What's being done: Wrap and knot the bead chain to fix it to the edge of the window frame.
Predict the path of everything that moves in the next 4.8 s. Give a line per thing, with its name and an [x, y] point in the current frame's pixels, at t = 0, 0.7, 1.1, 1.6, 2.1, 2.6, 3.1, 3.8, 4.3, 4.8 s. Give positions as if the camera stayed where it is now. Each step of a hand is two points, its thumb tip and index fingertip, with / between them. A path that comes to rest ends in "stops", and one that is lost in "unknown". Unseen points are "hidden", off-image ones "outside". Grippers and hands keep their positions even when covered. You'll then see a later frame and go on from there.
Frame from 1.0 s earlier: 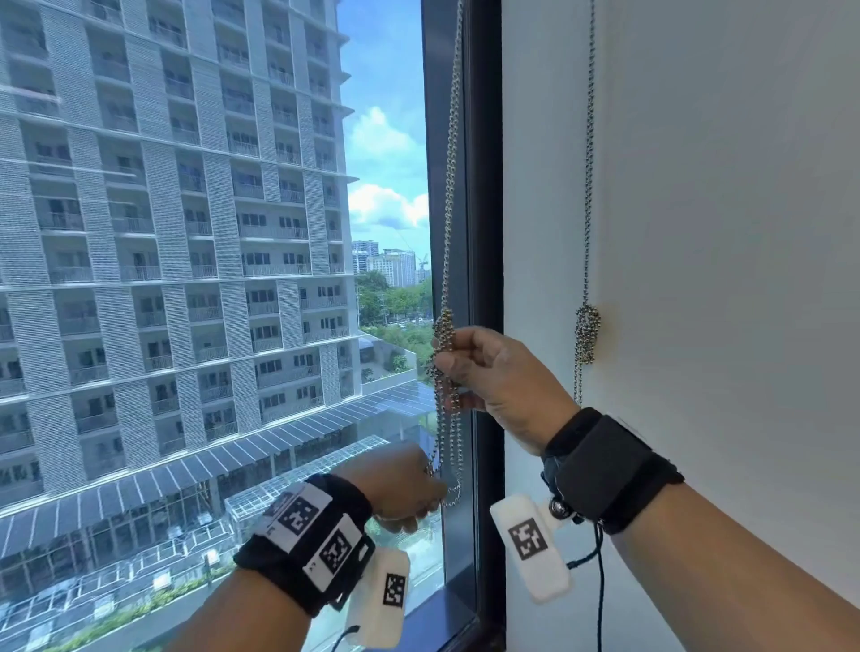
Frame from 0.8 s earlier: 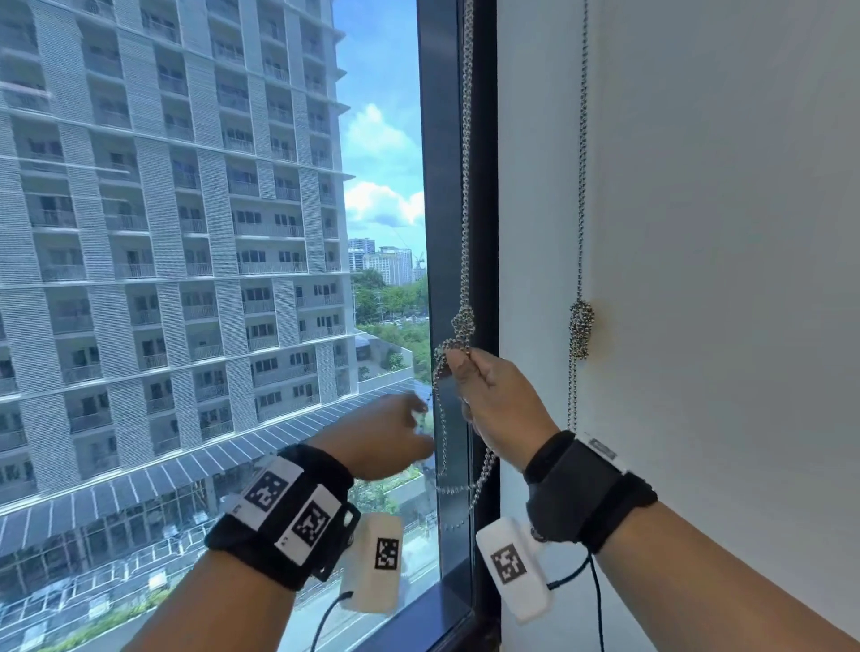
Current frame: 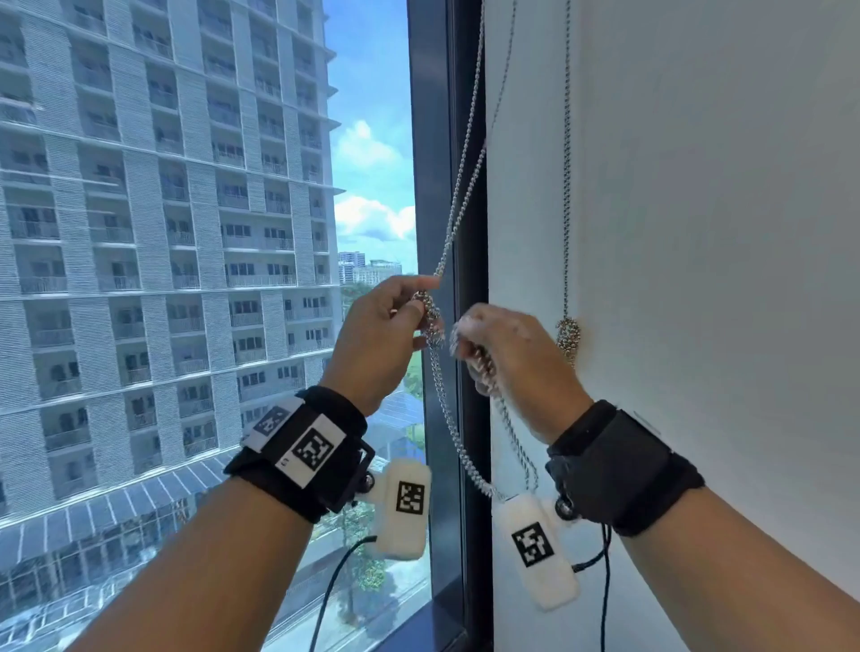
silver bead chain: [430, 320] [436, 347] [435, 227] [371, 66] [392, 96] [389, 134] [390, 140] [400, 164] [406, 180] [431, 189]
left hand: [413, 305]/[435, 286] [407, 328]/[438, 287] [423, 265]/[433, 254] [336, 138]/[358, 93] [414, 96]/[383, 142] [411, 151]/[404, 180] [387, 147]/[390, 163] [379, 174]/[378, 132] [381, 218]/[385, 144] [383, 232]/[419, 236]
right hand: [465, 319]/[463, 357] [422, 357]/[416, 345] [445, 225]/[440, 247] [379, 44]/[378, 64] [430, 84]/[423, 97] [412, 163]/[390, 164] [410, 161]/[409, 136] [405, 205]/[407, 210] [419, 217]/[425, 226] [442, 219]/[443, 219]

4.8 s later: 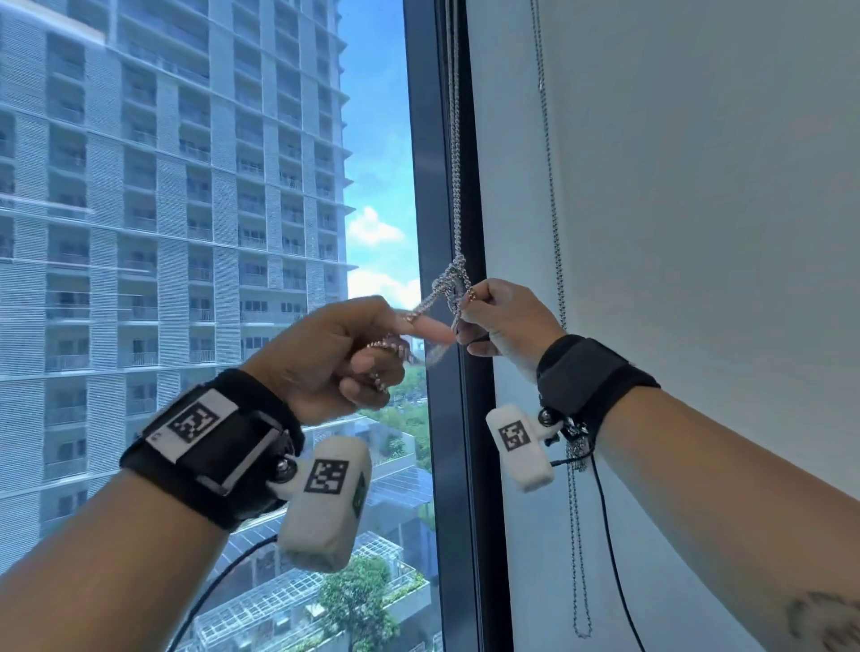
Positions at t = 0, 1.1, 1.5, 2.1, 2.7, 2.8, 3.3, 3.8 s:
silver bead chain: [453, 285] [471, 296] [434, 93] [376, 17] [422, 95] [421, 87] [404, 130] [398, 181]
left hand: [406, 335]/[444, 338] [443, 257]/[525, 220] [420, 112]/[415, 78] [361, 109]/[368, 140] [425, 140]/[428, 129] [432, 135]/[433, 142] [425, 149]/[419, 162] [411, 197]/[398, 201]
right hand: [463, 310]/[464, 310] [453, 318]/[452, 324] [488, 57]/[488, 63] outside [425, 72]/[426, 81] [420, 109]/[425, 97] [422, 133]/[417, 112] [413, 172]/[407, 186]

